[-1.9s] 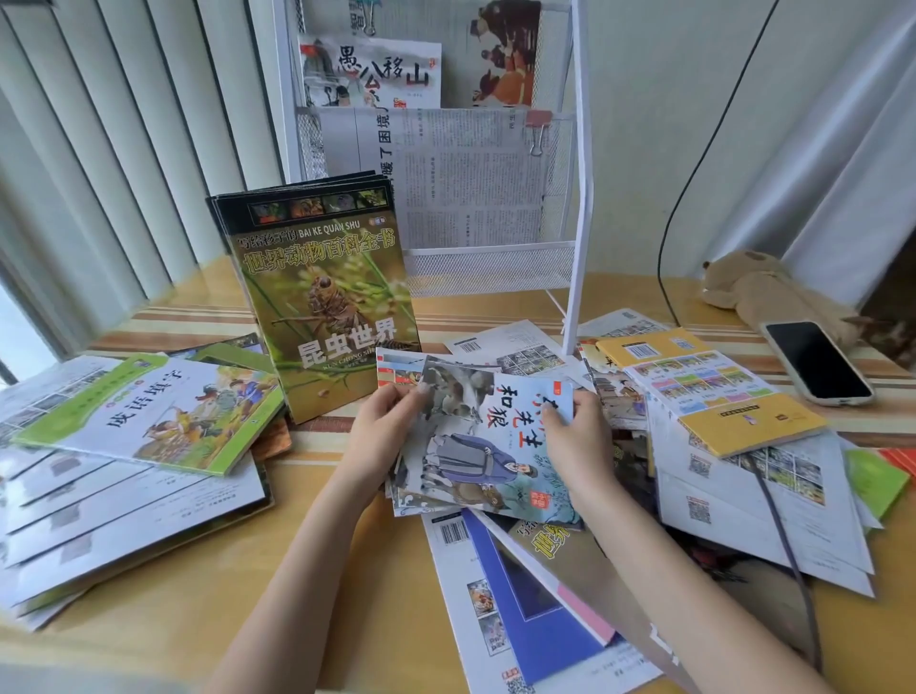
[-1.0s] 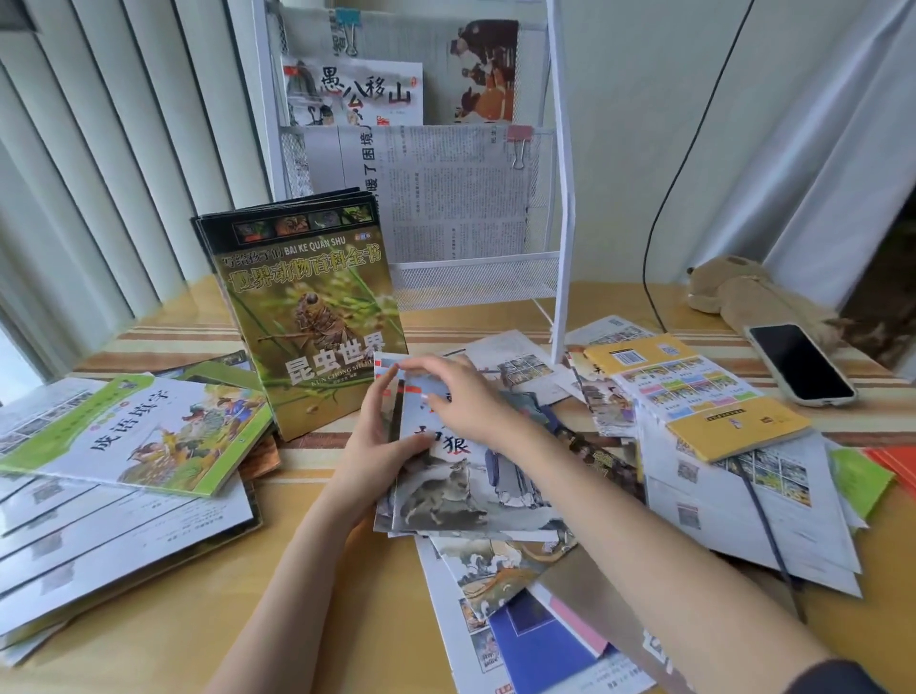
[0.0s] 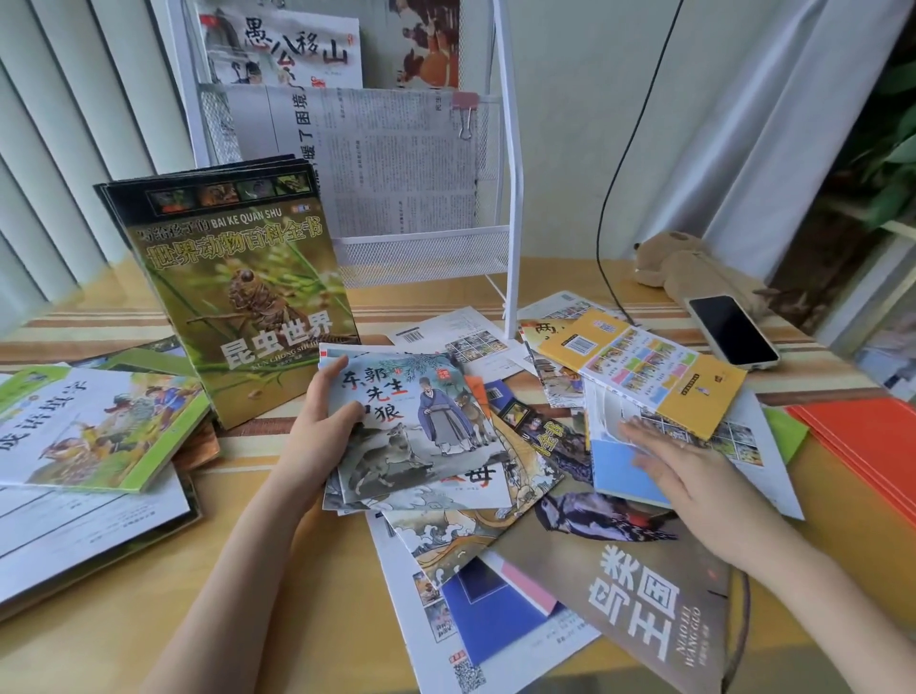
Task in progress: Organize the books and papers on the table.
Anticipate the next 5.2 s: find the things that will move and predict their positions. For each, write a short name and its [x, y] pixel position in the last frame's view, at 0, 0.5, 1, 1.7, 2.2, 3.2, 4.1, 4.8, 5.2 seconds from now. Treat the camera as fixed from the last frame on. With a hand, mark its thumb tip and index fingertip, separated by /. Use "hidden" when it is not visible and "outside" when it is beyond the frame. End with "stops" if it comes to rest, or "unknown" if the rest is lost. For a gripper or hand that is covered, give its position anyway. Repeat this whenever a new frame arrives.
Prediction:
storybook with scholar and wolf cover: [418, 426] [420, 427] [402, 420] [403, 421] [398, 420] hidden hidden hidden hidden
storybooks with monkey and moon cover: [687, 446] [629, 368] [456, 425] [476, 429] [473, 431] [436, 406] [515, 417] [449, 386] [426, 419]
left hand: [357, 404]/[353, 358] [354, 407]/[376, 376] [369, 375]/[390, 406] [375, 393]/[364, 409] [362, 381]/[355, 407] [392, 397]/[350, 405] [342, 374]/[359, 390] [303, 363]/[362, 372] [386, 388]/[377, 381]
right hand: [629, 457]/[615, 412] [681, 311]/[693, 365] [547, 368]/[542, 360] [500, 334]/[497, 335] [427, 344]/[413, 325] [481, 354]/[501, 353] [543, 360]/[546, 348] [490, 319]/[493, 303] [367, 371]/[346, 349]

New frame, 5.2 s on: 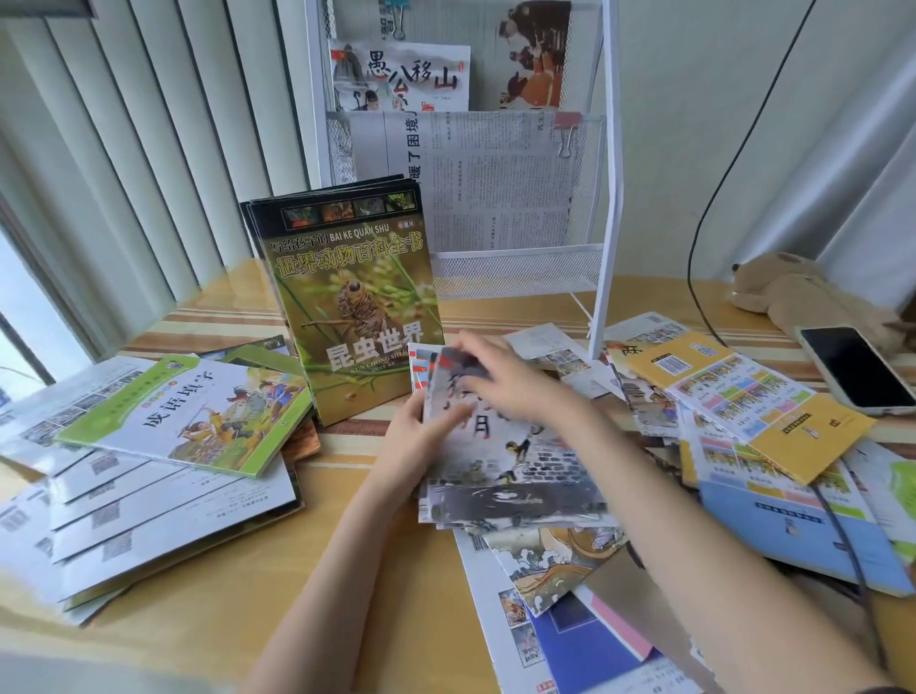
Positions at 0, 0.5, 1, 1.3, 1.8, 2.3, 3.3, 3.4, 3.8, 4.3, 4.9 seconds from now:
stack of small storybooks: [508, 444] [478, 355] [464, 362] [506, 360] [499, 329] [476, 362] [510, 438] [511, 438] [505, 435] [497, 439] [505, 437]
storybooks with monkey and moon cover: [515, 436] [484, 372] [465, 376] [503, 380] [512, 328] [472, 368] [510, 435] [512, 436] [498, 438] hidden hidden
tan storybook with two children cover: hidden hidden hidden hidden hidden hidden [638, 325] [633, 330] [527, 405] [544, 381] [535, 411]
storybook with wave pattern cover: [544, 547] [537, 516] [537, 500] [514, 456] hidden hidden hidden hidden hidden hidden hidden
left hand: [477, 401]/[466, 393] [482, 396]/[437, 341] [479, 396]/[446, 354] [498, 408]/[490, 378] [475, 370]/[444, 340] [466, 386]/[459, 367] [495, 423]/[459, 390] [493, 421]/[436, 350] [432, 355]/[489, 407] [467, 391]/[463, 421] [455, 378]/[475, 399]
right hand: [456, 382]/[438, 360] [554, 360]/[563, 339] [521, 368]/[554, 313] [539, 382]/[566, 340] [546, 333]/[573, 312] [567, 351]/[540, 349] [642, 319]/[645, 336] [633, 321]/[643, 342] [481, 402]/[477, 397] [545, 375]/[540, 409] [495, 442]/[491, 427]

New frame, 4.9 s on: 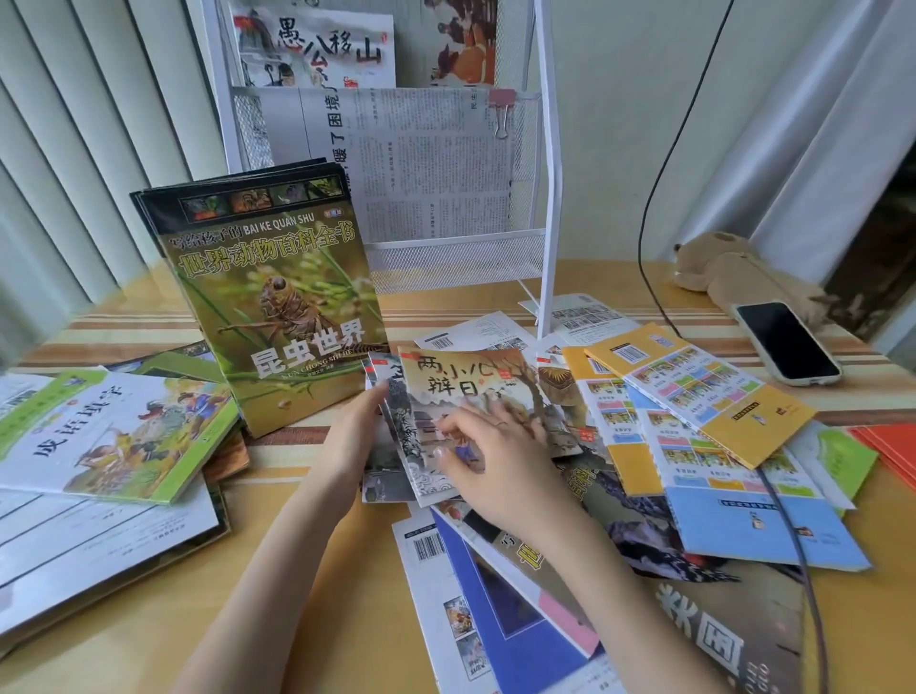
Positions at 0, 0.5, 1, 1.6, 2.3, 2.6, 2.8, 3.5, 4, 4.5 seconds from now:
stack of small storybooks: [451, 436] [414, 442] [435, 444] [425, 443] [427, 442] [429, 442] [428, 441] [433, 442] [416, 442] [433, 440]
tan storybook with two children cover: [479, 408] [414, 419] hidden hidden hidden hidden hidden hidden hidden hidden
storybook with orange beast cover: [451, 429] [417, 433] hidden hidden hidden hidden hidden hidden hidden hidden
storybook with elephant cover: [572, 391] [576, 396] [448, 437] [437, 428] [438, 423] [439, 428] [442, 425] [445, 428] [426, 431] [429, 434]
storybook with boy and curtained bed cover: hidden hidden hidden [575, 372] [579, 378] [604, 383] [601, 378] [610, 307] [527, 411] [478, 416]
gray storybook with cloud cover: hidden hidden hidden hidden hidden hidden hidden [603, 263] [467, 389] [443, 429]
yellow workbook: [698, 391] [698, 391] [698, 391] [708, 390] [737, 392] [748, 400] stops
yellow workbook: [623, 419] [623, 419] [623, 419] [631, 415] [640, 423] [671, 447] [667, 410] [640, 442] stops
left hand: [395, 378]/[418, 398] [365, 404]/[361, 378] [364, 357]/[385, 383] [393, 407]/[372, 391] [393, 406]/[372, 389] [392, 407]/[374, 391] [393, 407]/[372, 390] [398, 407]/[358, 368] [395, 401]/[376, 365] [382, 392]/[377, 377]
right hand: [438, 444]/[435, 427] [540, 419]/[574, 377] [390, 432]/[366, 349] [581, 388]/[588, 350] [519, 391]/[555, 327] [559, 379]/[583, 350] [573, 376]/[590, 338] [636, 247]/[638, 248] [523, 353]/[520, 342] [448, 357]/[454, 321]

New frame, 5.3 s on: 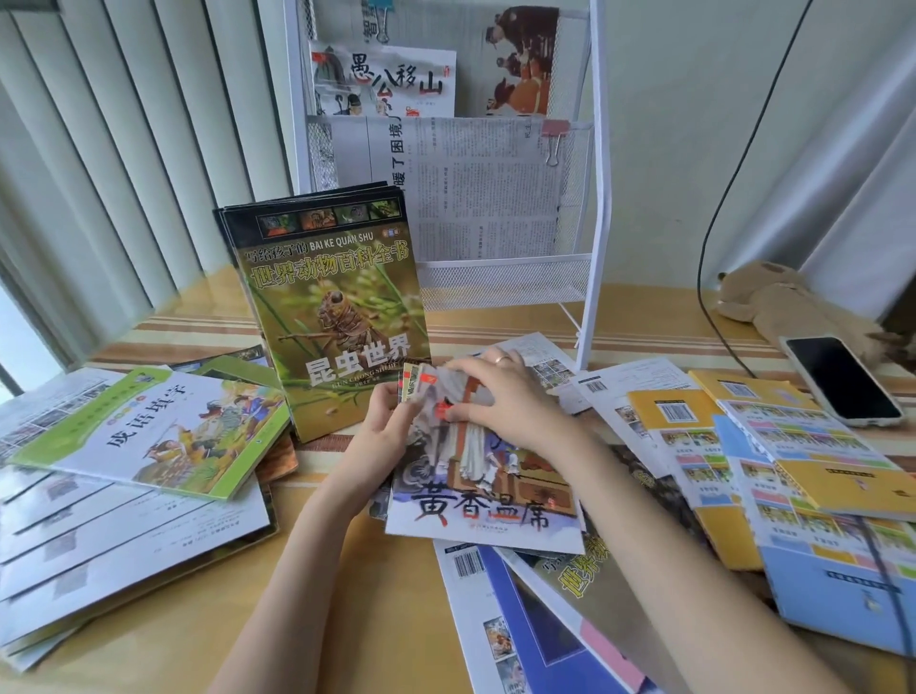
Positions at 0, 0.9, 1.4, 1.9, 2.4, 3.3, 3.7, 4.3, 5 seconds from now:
storybook with boy and curtained bed cover: [487, 461] [564, 457] [565, 460] [562, 458] [573, 464] [604, 608] [604, 608] [604, 608] [477, 472]
gray storybook with cloud cover: hidden [519, 447] [520, 448] [518, 453] [508, 452] [499, 432] [495, 427] [508, 448] hidden
left hand: [421, 396]/[418, 395] [421, 398]/[421, 396] [439, 416]/[424, 398] [452, 438]/[424, 400] [451, 437]/[421, 399] [424, 396]/[422, 395] [419, 396]/[420, 397] [406, 386]/[413, 403] [421, 382]/[423, 405]
right hand: [441, 406]/[443, 363] [570, 421]/[567, 392] [571, 423]/[570, 398] [582, 422]/[579, 394] [632, 426]/[605, 390] [498, 472]/[474, 422] [469, 470]/[463, 419] [442, 457]/[504, 412] [523, 349]/[527, 362]

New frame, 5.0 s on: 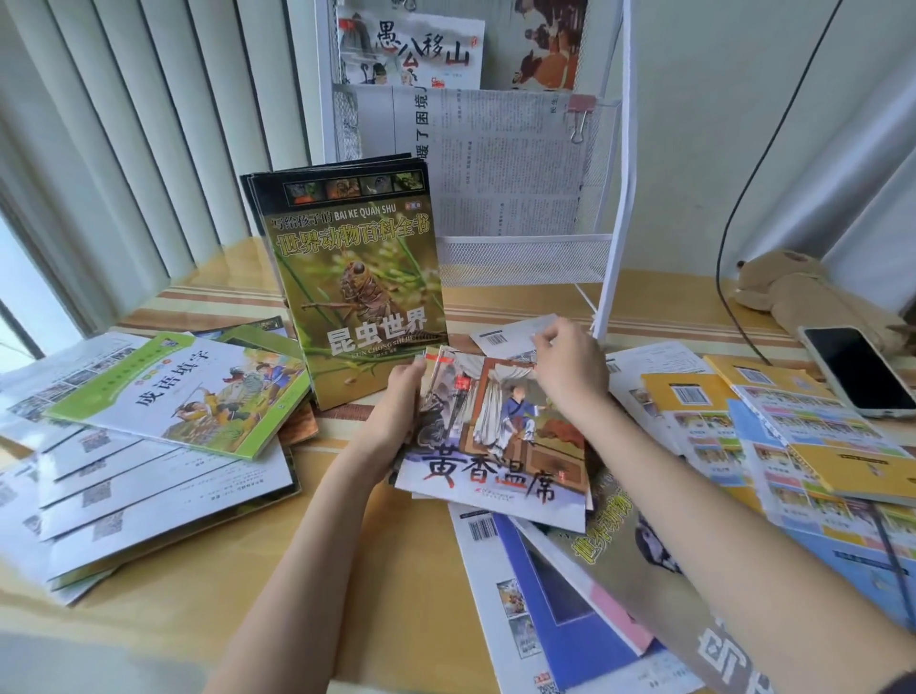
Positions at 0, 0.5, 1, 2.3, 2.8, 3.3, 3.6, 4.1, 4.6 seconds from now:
stack of small storybooks: [490, 432] [505, 378] [416, 380] [333, 343] [335, 352] [335, 352] [335, 352] [338, 344] [323, 352]
storybook with boy and curtained bed cover: [498, 436] [511, 382] [427, 390] [344, 348] [340, 355] [340, 355] [340, 355] [346, 348] [332, 357]
bird encyclopedia with woodpecker cover: [680, 565] [680, 565] [680, 565] [680, 565] [746, 561] [728, 600] [658, 580] [572, 425] [550, 283]
pink idiom puzzle book: [594, 594] [594, 594] [594, 594] [594, 594] [594, 507] [583, 524] [599, 539] [626, 562] [588, 527]
left hand: [440, 354]/[439, 379] [469, 369]/[409, 285] [411, 388]/[345, 325] [343, 334]/[231, 305] [564, 539]/[548, 430] [524, 451]/[516, 414] [509, 473]/[506, 423] [390, 351]/[312, 302] [307, 322]/[290, 324]
right hand: [540, 327]/[544, 341] [561, 342]/[548, 339] [443, 393]/[448, 374] [499, 395]/[548, 355] [586, 463]/[586, 408] [571, 514]/[571, 437] [525, 475]/[528, 408] [595, 385]/[604, 387] [590, 311]/[599, 301]

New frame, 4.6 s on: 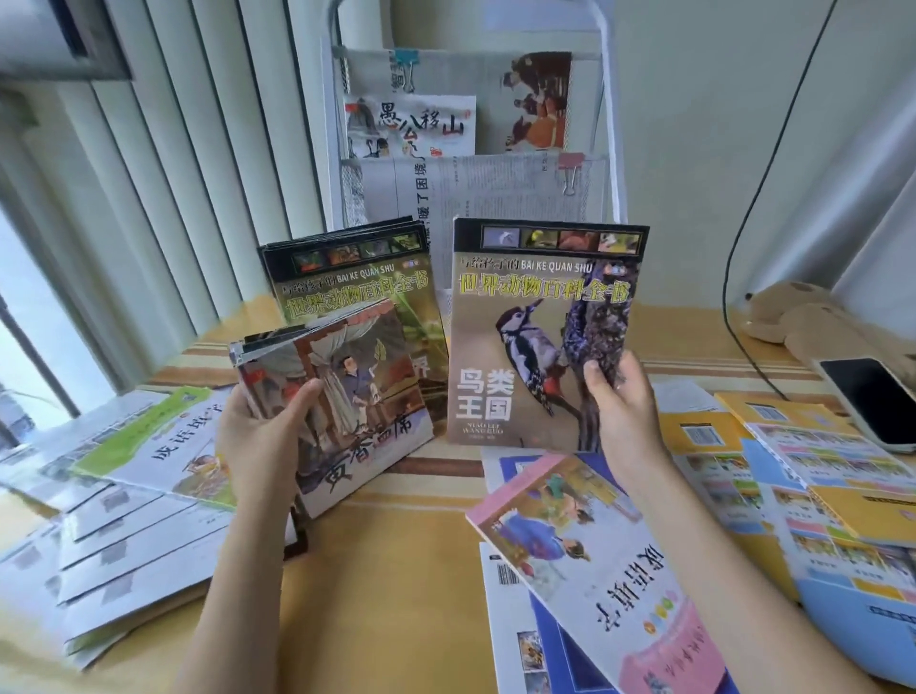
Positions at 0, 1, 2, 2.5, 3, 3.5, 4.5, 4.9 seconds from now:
bird encyclopedia with woodpecker cover: [541, 336] [371, 331] stops
pink idiom puzzle book: [601, 580] [594, 578] [524, 557] [581, 502] [595, 507] [581, 546] [581, 546] [588, 535]
yellow workbook: [830, 465] [830, 465] [849, 464] [833, 486] [653, 425] [600, 474] [594, 465] [605, 478]
yellow workbook: [723, 486] [723, 486] [726, 491] [733, 474] [644, 432] [580, 505] [566, 490] [583, 485]
light blue workbook: [844, 572] [844, 572] [907, 593] outside [881, 575] [719, 572] [698, 557] [666, 566]
left hand: [316, 378]/[300, 380] [333, 374]/[282, 371] [506, 482]/[449, 488] [537, 455]/[519, 461] [569, 503]/[550, 399] [570, 506]/[590, 479] [566, 478]/[572, 453] [581, 511]/[599, 482]
right hand: [588, 356]/[600, 344] [528, 557]/[559, 456] [750, 485]/[813, 454] [728, 516]/[750, 450] [708, 482]/[667, 441] [681, 524]/[653, 479] [840, 598]/[735, 491] [681, 548]/[662, 525]

